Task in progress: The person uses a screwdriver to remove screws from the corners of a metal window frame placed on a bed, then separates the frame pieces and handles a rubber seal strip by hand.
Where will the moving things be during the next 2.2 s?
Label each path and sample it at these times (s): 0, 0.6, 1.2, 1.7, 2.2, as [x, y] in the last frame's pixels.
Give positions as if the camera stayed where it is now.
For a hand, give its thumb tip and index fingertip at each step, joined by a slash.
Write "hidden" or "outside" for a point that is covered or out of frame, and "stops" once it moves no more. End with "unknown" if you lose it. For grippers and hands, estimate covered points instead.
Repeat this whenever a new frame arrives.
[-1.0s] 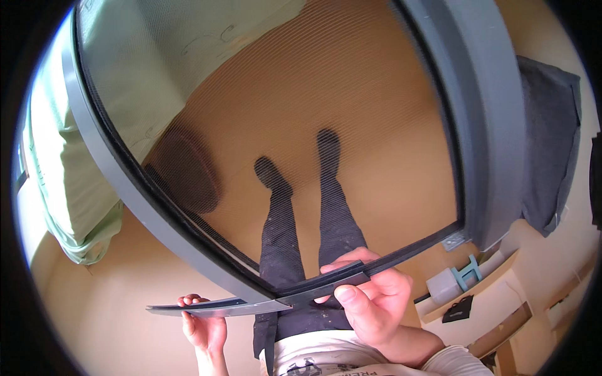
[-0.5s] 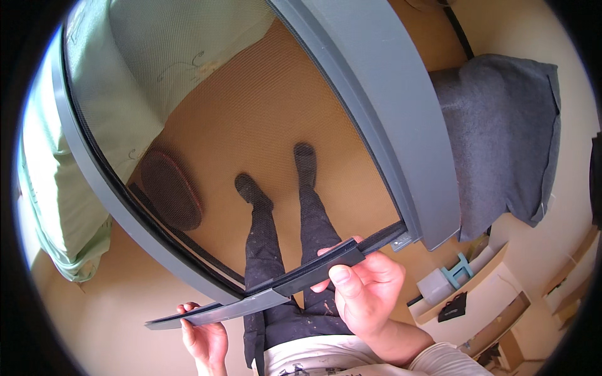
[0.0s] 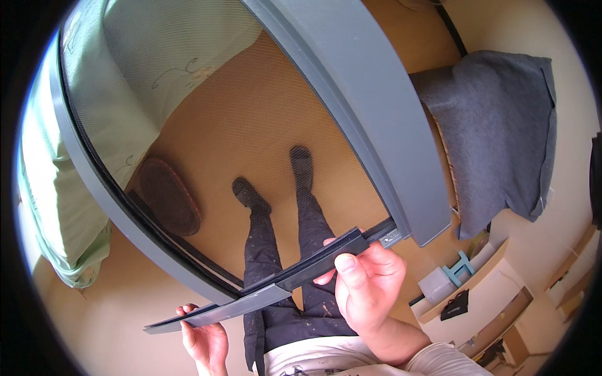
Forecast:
gray metal window frame with mesh screen: [226, 141] [224, 141] [225, 146] [221, 153] [217, 157]
long gray frame edge strip: [261, 298] [272, 297] [268, 300] [270, 298] [279, 292]
left hand: [181, 321]/[177, 311] [182, 321]/[178, 309] [184, 320]/[180, 305] [185, 318]/[183, 306] [191, 312]/[193, 298]
right hand: [337, 260]/[331, 247] [368, 250]/[366, 234] [385, 249]/[379, 228] [391, 261]/[380, 225] [377, 262]/[369, 240]

